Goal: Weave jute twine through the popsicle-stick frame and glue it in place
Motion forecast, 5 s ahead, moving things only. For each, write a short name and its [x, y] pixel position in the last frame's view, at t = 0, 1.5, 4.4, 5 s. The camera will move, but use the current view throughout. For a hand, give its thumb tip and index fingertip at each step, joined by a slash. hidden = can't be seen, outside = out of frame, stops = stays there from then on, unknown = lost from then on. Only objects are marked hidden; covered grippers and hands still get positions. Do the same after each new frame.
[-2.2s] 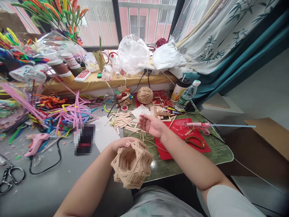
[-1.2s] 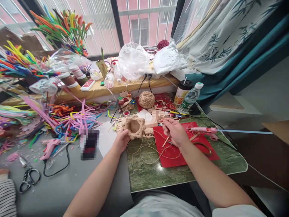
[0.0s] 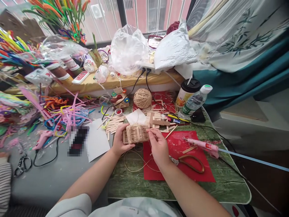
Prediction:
twine-woven popsicle-stick basket: [136, 134] [124, 148] [122, 137] [127, 135]
loose jute twine strand: [135, 161] [118, 168] [124, 164] [124, 164]
left hand: [135, 146]/[128, 126] [127, 162]/[126, 149] unknown
right hand: [150, 132]/[146, 131] [134, 151]/[128, 146] [133, 148]/[129, 146] [132, 149]/[130, 144]

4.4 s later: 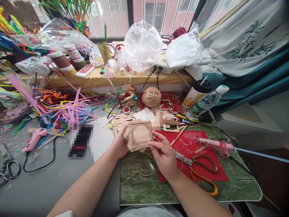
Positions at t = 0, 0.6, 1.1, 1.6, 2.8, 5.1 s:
pink hot glue gun with long glue stick: [217, 145] [217, 145] [217, 145] [217, 145] [217, 145] [222, 150]
right hand: [151, 146]/[148, 144] [150, 147]/[149, 142] [148, 147]/[147, 146] [151, 148]/[148, 147] [149, 152]/[146, 150] [202, 156]/[197, 148]

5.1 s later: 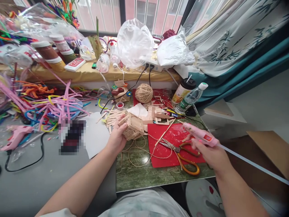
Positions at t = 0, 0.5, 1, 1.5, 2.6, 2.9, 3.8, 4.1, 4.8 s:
pink hot glue gun with long glue stick: [202, 135] [155, 140] [152, 139] [153, 139] [154, 140] [155, 142] [151, 144] [151, 143] [151, 142]
right hand: [187, 141]/[183, 135] [154, 145]/[156, 147] [151, 143]/[154, 146] [147, 143]/[154, 146] [150, 142]/[155, 146] [152, 145]/[152, 146] [152, 145]/[152, 146] [153, 144]/[153, 147] [150, 143]/[153, 147]

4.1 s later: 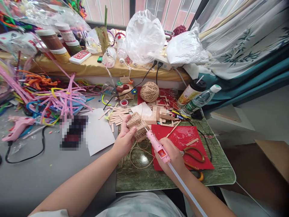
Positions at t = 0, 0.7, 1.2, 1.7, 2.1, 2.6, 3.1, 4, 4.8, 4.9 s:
pink hot glue gun with long glue stick: [158, 146] [157, 145] [157, 146] [155, 146] [153, 148] [155, 147] [157, 147] [191, 133] [196, 137] [196, 137]
right hand: [158, 147]/[158, 150] [155, 145]/[157, 149] [154, 146]/[153, 145] [152, 146]/[154, 151] [151, 148]/[153, 152] [152, 148]/[152, 146] [153, 147]/[153, 148] [183, 138]/[185, 135] [205, 148]/[207, 148] [204, 155]/[206, 157]

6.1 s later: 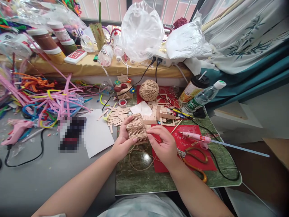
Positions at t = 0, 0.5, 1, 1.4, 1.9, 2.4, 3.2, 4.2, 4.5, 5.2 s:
left hand: [138, 138]/[132, 118] [141, 141]/[134, 117] [136, 136]/[133, 117] [136, 135]/[132, 116] [136, 134]/[133, 116] [122, 124]/[131, 117] [141, 139]/[137, 118] [142, 143]/[139, 127] [141, 139]/[138, 127] [142, 140]/[138, 128]
right hand: [150, 135]/[147, 134] [163, 125]/[161, 133] [152, 142]/[146, 135] [152, 141]/[147, 135] [150, 142]/[146, 134] [154, 134]/[157, 135] [150, 141]/[151, 129] [148, 140]/[145, 140] [146, 140]/[146, 136] [165, 122]/[161, 125]

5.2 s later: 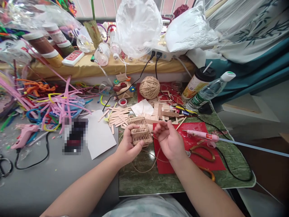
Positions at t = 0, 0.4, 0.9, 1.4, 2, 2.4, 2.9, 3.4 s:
twine-woven popsicle-stick basket: [140, 131] [131, 127] [127, 123] [129, 124] [128, 124] [126, 123] [128, 125] [132, 124]
left hand: [143, 141]/[139, 129] [131, 131]/[124, 120] [124, 125]/[120, 115] [127, 128]/[122, 116] [124, 125]/[120, 115] [124, 125]/[120, 116] [120, 125]/[121, 116] [134, 134]/[128, 119]
right hand: [166, 122]/[162, 125] [161, 127]/[160, 126] [156, 132]/[155, 137] [154, 133]/[154, 139] [152, 135]/[150, 135] [155, 130]/[160, 139] [155, 137]/[154, 136] [152, 134]/[152, 129]

